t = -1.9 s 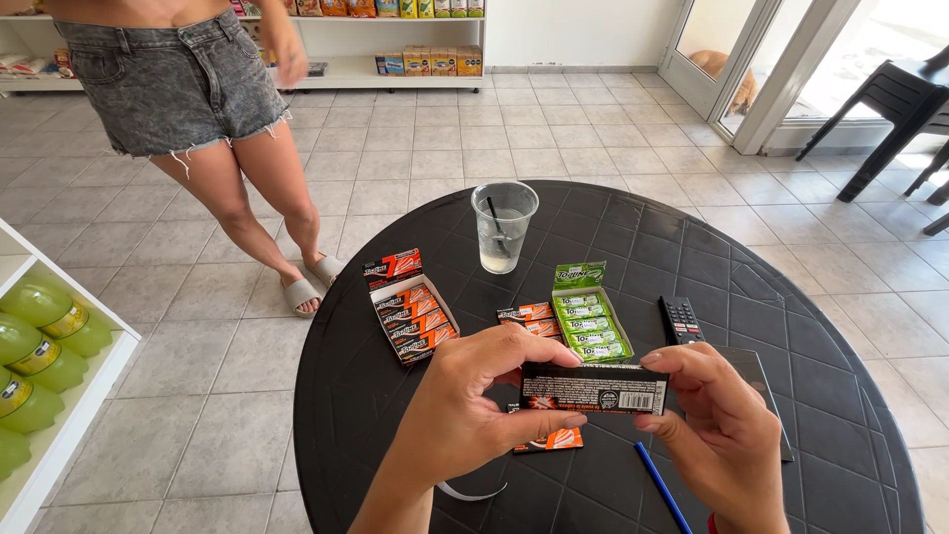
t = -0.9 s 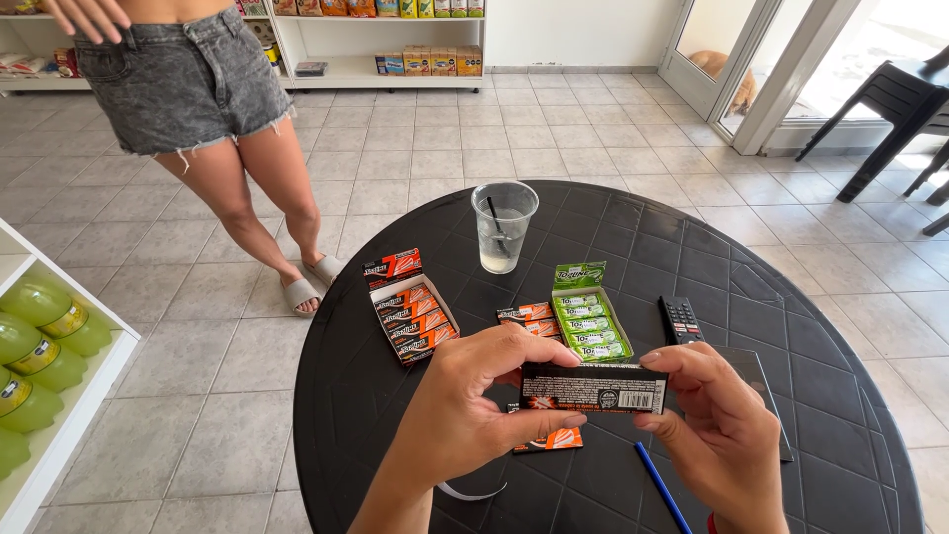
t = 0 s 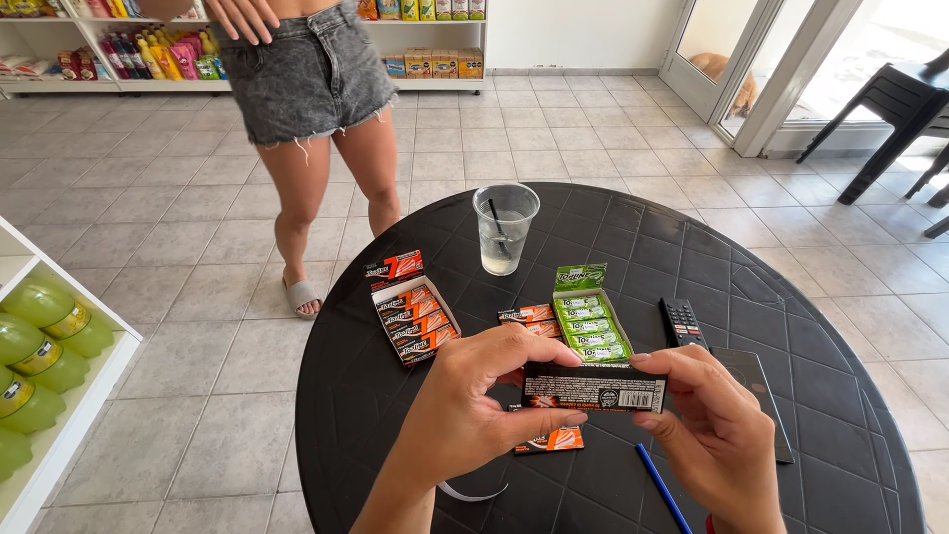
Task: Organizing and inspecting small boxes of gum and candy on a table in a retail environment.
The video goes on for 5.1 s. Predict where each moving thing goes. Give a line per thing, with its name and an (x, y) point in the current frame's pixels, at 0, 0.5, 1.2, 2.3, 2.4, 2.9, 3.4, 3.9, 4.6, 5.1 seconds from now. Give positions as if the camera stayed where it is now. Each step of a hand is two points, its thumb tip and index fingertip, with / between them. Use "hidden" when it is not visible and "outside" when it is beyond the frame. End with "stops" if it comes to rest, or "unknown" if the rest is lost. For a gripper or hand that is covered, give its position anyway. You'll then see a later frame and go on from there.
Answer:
orange and black Topline gum pack: (593, 389) (596, 391) (595, 393) (584, 393) (582, 394) (584, 382) (591, 406) (581, 390) (583, 378) (547, 419)
left hand: (585, 419)/(576, 364) (588, 422)/(575, 365) (587, 422)/(574, 366) (582, 419)/(576, 366) (583, 418)/(576, 366) (587, 384)/(586, 349) (605, 418)/(613, 369) (598, 426)/(589, 364) (577, 412)/(571, 365) (520, 384)/(505, 363)
right hand: (637, 410)/(639, 366) (637, 413)/(639, 368) (638, 414)/(641, 368) (640, 410)/(648, 360) (641, 409)/(651, 358) (624, 383)/(625, 356) (611, 416)/(628, 355) (614, 418)/(633, 361) (606, 407)/(610, 364) (579, 450)/(573, 423)

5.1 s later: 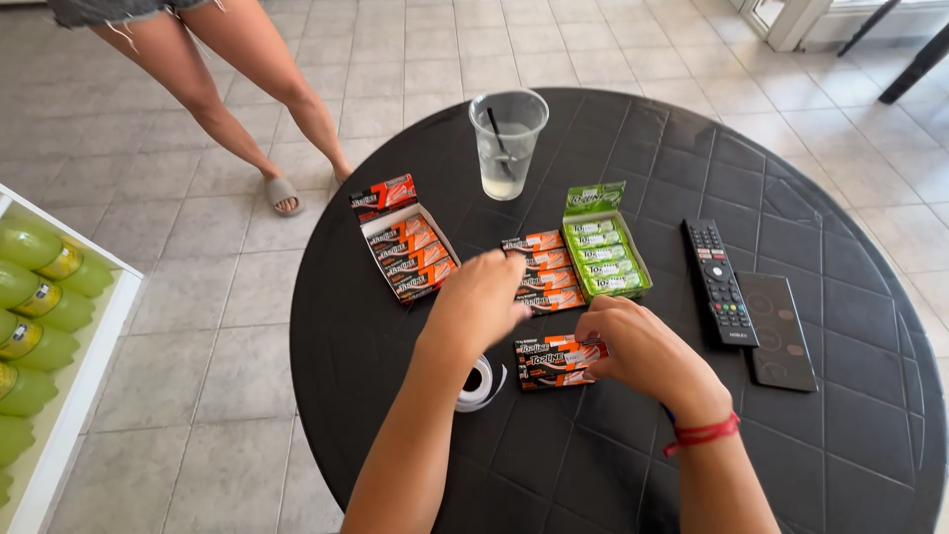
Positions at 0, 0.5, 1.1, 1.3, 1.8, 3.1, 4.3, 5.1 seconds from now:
orange and black Topline gum pack: (559, 353) (556, 355) (560, 317) (554, 318) (550, 329) (561, 389) stops
orange and black Topline gum pack: (552, 301) (552, 301) (548, 291) (548, 290) (546, 292) (561, 277) (652, 333) (657, 336)
left hand: (528, 315)/(512, 292) (527, 298)/(525, 291) (523, 303)/(525, 288) (524, 307)/(525, 287) (524, 312)/(521, 289) (531, 288)/(530, 270) (576, 358)/(580, 291) (572, 356)/(580, 294)
right hand: (591, 379)/(585, 353) (582, 376)/(577, 353) (581, 333)/(574, 308) (571, 334)/(565, 311) (566, 331)/(561, 328) (580, 308)/(578, 258) (716, 346)/(734, 270) (723, 344)/(739, 284)

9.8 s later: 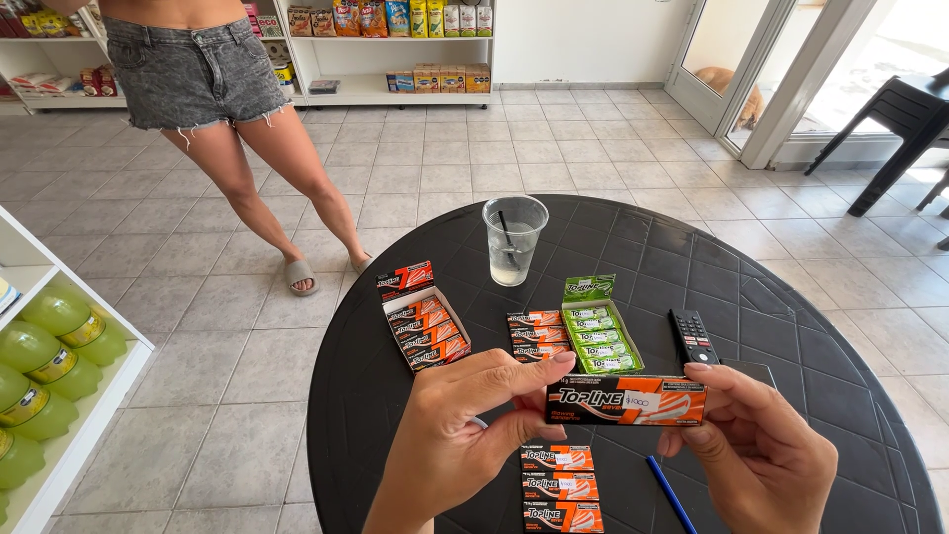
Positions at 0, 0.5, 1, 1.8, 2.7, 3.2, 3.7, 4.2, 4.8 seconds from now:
orange and black Topline gum pack: (626, 400) (625, 399) (625, 397) (616, 387) stops
left hand: (558, 412)/(567, 362) (560, 413)/(568, 361) (559, 409)/(568, 357) (558, 386)/(566, 346) (568, 403)/(568, 356) (568, 404)/(568, 356) (568, 403)/(566, 357) (567, 404)/(567, 357) (574, 397)/(569, 347)
right hand: (687, 418)/(697, 371) (687, 418)/(695, 371) (686, 418)/(695, 370) (675, 416)/(686, 366) (680, 411)/(689, 363) (678, 412)/(688, 363) (678, 414)/(688, 364) (677, 413)/(686, 365) (671, 410)/(679, 364)

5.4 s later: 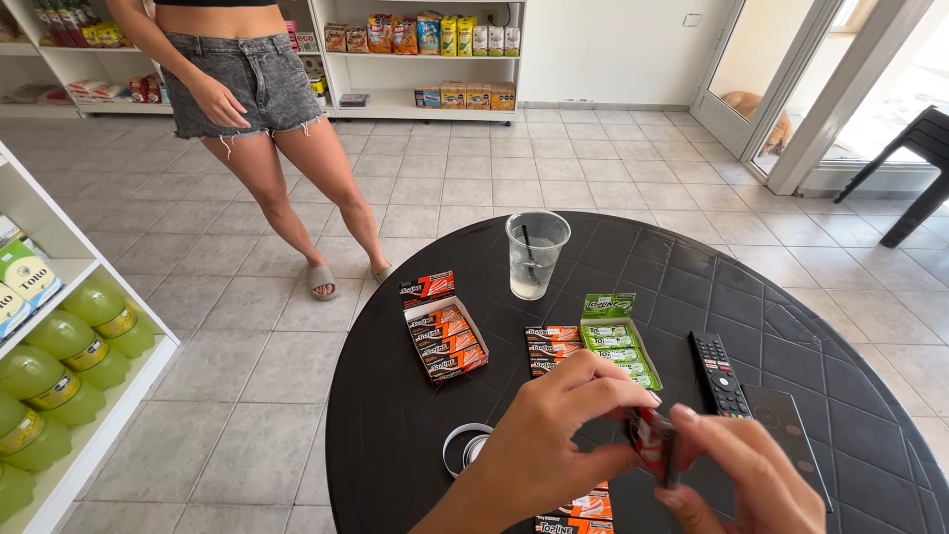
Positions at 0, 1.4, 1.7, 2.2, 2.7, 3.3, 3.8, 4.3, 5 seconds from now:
orange and black Topline gum pack: (651, 442) (660, 469) stops
left hand: (645, 447)/(651, 404) (625, 509)/(615, 432) (623, 501)/(613, 430) stops
right hand: (654, 475)/(675, 414) (707, 511)/(717, 438) (701, 510)/(717, 442) (702, 509)/(720, 441) (704, 507)/(722, 437) stops

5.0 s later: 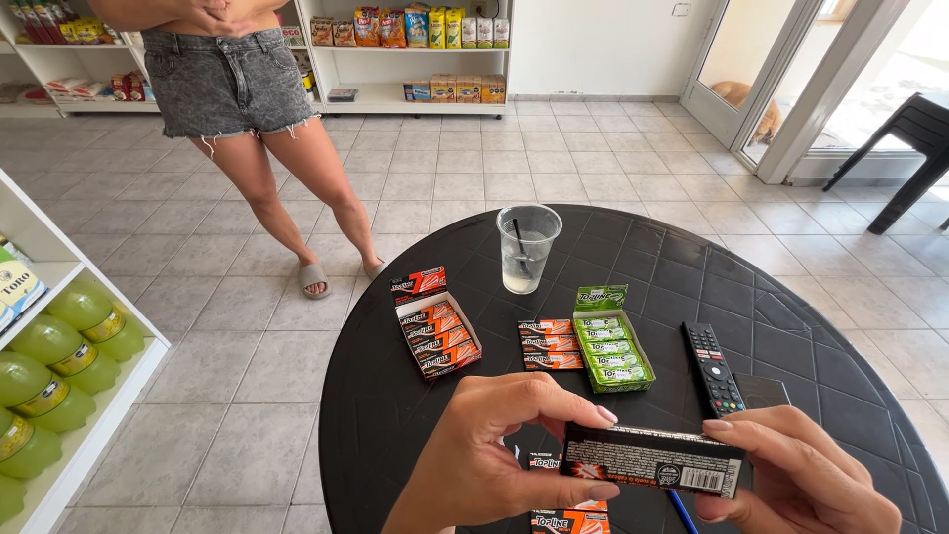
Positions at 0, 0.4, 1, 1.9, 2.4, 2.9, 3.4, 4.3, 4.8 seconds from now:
orange and black Topline gum pack: (652, 460) (647, 451) (646, 437) (643, 418) (640, 409) stops
left hand: (616, 494)/(605, 423) (616, 484)/(603, 418) (621, 470)/(606, 408) (616, 444)/(603, 389) (616, 437)/(603, 379) (616, 437)/(603, 379) (616, 439)/(603, 379) (614, 433)/(603, 376) (614, 432)/(601, 374)
right hand: (693, 497)/(716, 424) (688, 488)/(714, 416) (680, 471)/(708, 409) (675, 446)/(701, 389) (677, 438)/(698, 382) (678, 439)/(698, 381) (677, 439)/(699, 381) (675, 434)/(695, 381) (674, 432)/(693, 380)

